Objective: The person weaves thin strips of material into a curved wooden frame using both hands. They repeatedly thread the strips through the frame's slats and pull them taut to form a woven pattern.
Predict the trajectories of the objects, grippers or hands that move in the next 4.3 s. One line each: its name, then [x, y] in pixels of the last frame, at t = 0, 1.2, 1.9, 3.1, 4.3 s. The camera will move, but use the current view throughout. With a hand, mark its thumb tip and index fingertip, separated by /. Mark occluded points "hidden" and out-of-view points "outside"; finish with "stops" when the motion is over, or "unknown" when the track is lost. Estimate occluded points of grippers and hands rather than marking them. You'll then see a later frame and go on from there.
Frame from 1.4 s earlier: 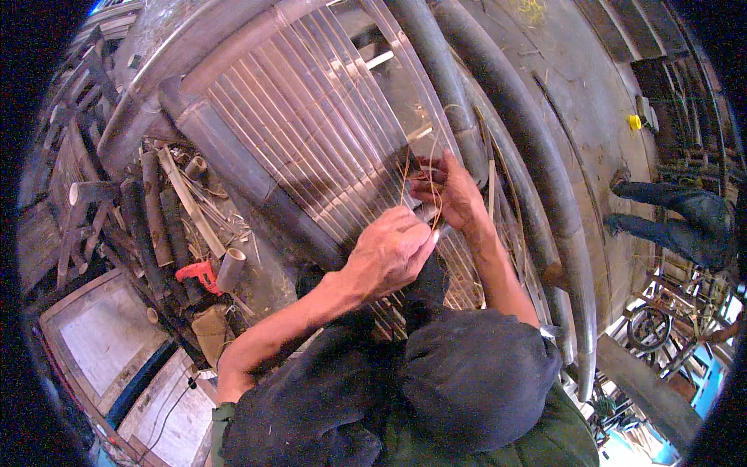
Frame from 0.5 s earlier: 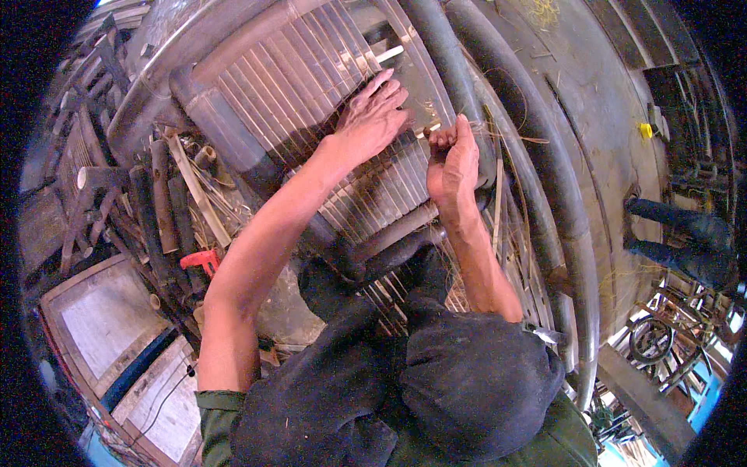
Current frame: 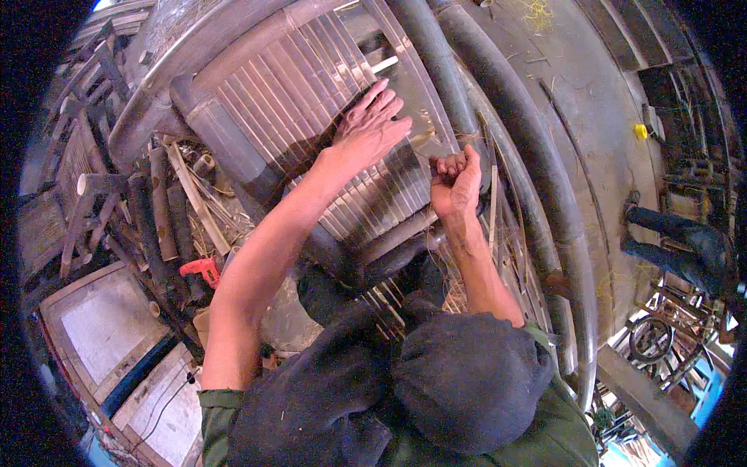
thin tan rattan binding strip: [469, 140] [370, 146] [367, 160] [320, 123] [325, 126]
left hand: [402, 134]/[408, 122] [358, 181]/[355, 179] [351, 188]/[348, 186] [297, 162]/[311, 168] [301, 164]/[317, 169]
right hand: [472, 151]/[462, 165] [371, 96]/[386, 94] [373, 98]/[384, 98] [377, 122]/[388, 117] [376, 110]/[385, 105]

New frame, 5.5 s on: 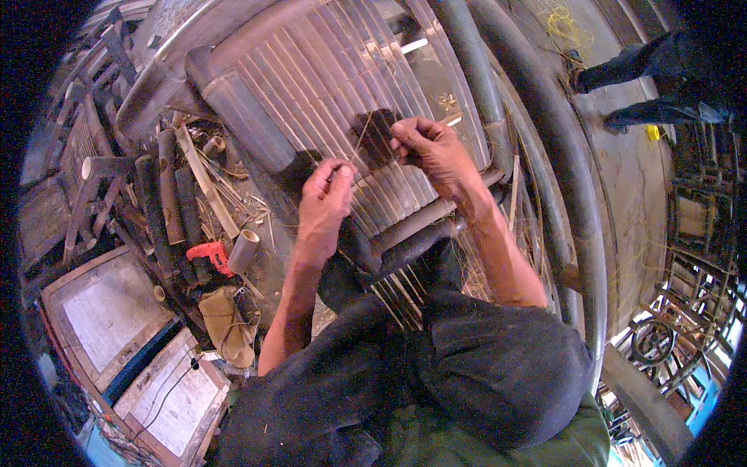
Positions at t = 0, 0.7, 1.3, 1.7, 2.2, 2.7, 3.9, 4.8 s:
thin tan rattan binding strip: [369, 120] [382, 157] [374, 170] [401, 131] [457, 139] [449, 174] [453, 216] [418, 188]
left hand: [349, 168]/[356, 171] [378, 178]/[382, 183] [348, 133]/[348, 123] [407, 93]/[417, 99] [398, 94]/[409, 96] [415, 89]/[423, 90] [441, 174]/[466, 195] [408, 186]/[413, 203]
right hand: [399, 124]/[395, 131] [386, 133]/[382, 143] [392, 133]/[381, 141] [410, 153]/[393, 163] [507, 150]/[478, 165] [515, 203]/[501, 238] [476, 239]/[456, 240] [428, 170]/[426, 172]

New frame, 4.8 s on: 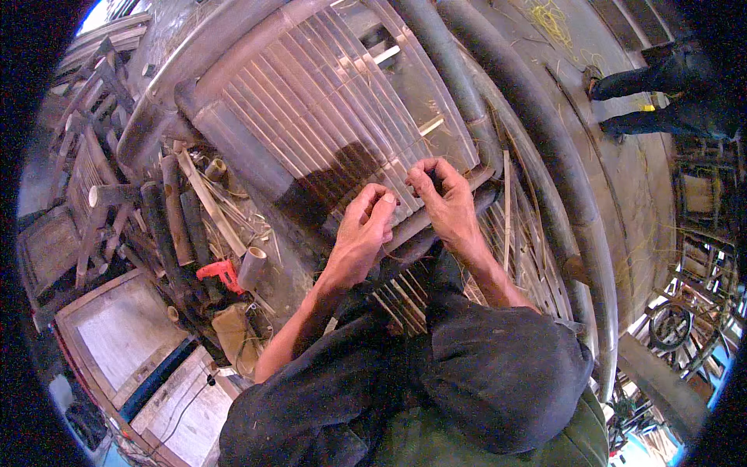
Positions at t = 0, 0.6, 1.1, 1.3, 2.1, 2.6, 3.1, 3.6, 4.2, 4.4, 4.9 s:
thin tan rattan binding strip: [404, 194] [385, 179] [335, 192] [324, 186] [320, 142] [290, 131] [310, 155] [319, 154] [313, 121] [332, 77] [326, 89]
left hand: [392, 193]/[400, 209] [371, 190]/[379, 194] [320, 175]/[330, 177] [312, 163]/[322, 167] [307, 135]/[317, 134] [276, 140]/[287, 139] [298, 149]/[308, 149] [310, 156]/[319, 157] [307, 128]/[315, 132] [321, 90]/[330, 93] [314, 100]/[322, 101]
right hand: [411, 175]/[411, 178] [427, 135]/[424, 127] [375, 93]/[388, 86] [386, 87]/[399, 82] [372, 82]/[379, 71] [385, 113]/[399, 94] [390, 91]/[401, 86] [396, 94]/[405, 96] [404, 78]/[409, 83] [410, 76]/[418, 80] [415, 97]/[417, 95]

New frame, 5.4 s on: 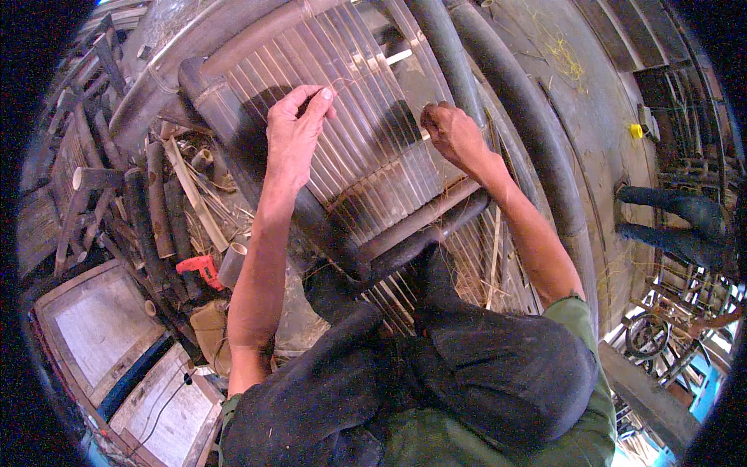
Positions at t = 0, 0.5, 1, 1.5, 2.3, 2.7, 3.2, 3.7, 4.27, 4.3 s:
thin tan rattan binding strip: [341, 82] [371, 75] [395, 95] [373, 88] [375, 94] [366, 94] [377, 92] [375, 99] [357, 69] [357, 69]
left hand: [331, 92]/[336, 95] [364, 76]/[365, 79] [387, 99]/[394, 85] [367, 89]/[369, 84] [365, 100]/[369, 88] [364, 93]/[364, 84] [367, 108]/[378, 87] [365, 96]/[366, 86] [357, 81]/[364, 88] [356, 81]/[364, 88]
right hand: [425, 120]/[430, 120] [417, 123]/[421, 129] [396, 110]/[407, 119] [386, 57]/[384, 53] [388, 69]/[385, 59] [389, 71]/[387, 61] [377, 81]/[367, 71] [378, 83]/[377, 80] [371, 71]/[372, 61] [372, 73]/[372, 63]

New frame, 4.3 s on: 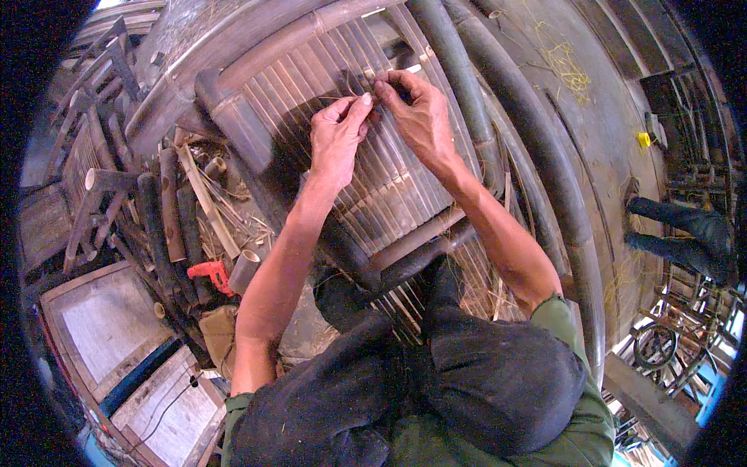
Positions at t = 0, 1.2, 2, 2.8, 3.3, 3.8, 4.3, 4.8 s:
thin tan rattan binding strip: [368, 84] [363, 107] [382, 106] [378, 104] [375, 112] [376, 115] [375, 123] [402, 157]
left hand: [367, 96]/[374, 102] [366, 115]/[362, 109] [376, 111]/[373, 105] [373, 107]/[371, 104] [372, 109]/[366, 106] [368, 115]/[374, 129] [373, 135]/[366, 143] [399, 179]/[398, 173]
right hand: [382, 88]/[382, 78] [375, 120]/[372, 111] [387, 98]/[392, 91] [386, 109]/[386, 101] [381, 113]/[374, 117] [379, 116]/[372, 117] [384, 112]/[380, 108] [418, 126]/[403, 137]

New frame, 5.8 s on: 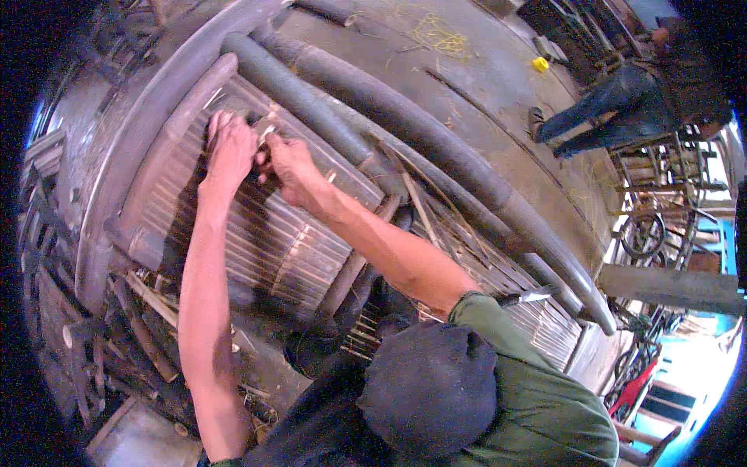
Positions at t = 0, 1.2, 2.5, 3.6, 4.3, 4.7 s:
thin tan rattan binding strip: [259, 149] [272, 141] [164, 201] [297, 194] [262, 210] [261, 213]
left hand: [251, 133]/[247, 138] [266, 133]/[274, 134] [103, 274]/[134, 269] [370, 272]/[363, 268] stops
right hand: [265, 133]/[258, 147] [271, 145]/[268, 149] [318, 278]/[328, 295] [267, 151]/[271, 140] [293, 145]/[295, 142] [271, 154]/[270, 141]

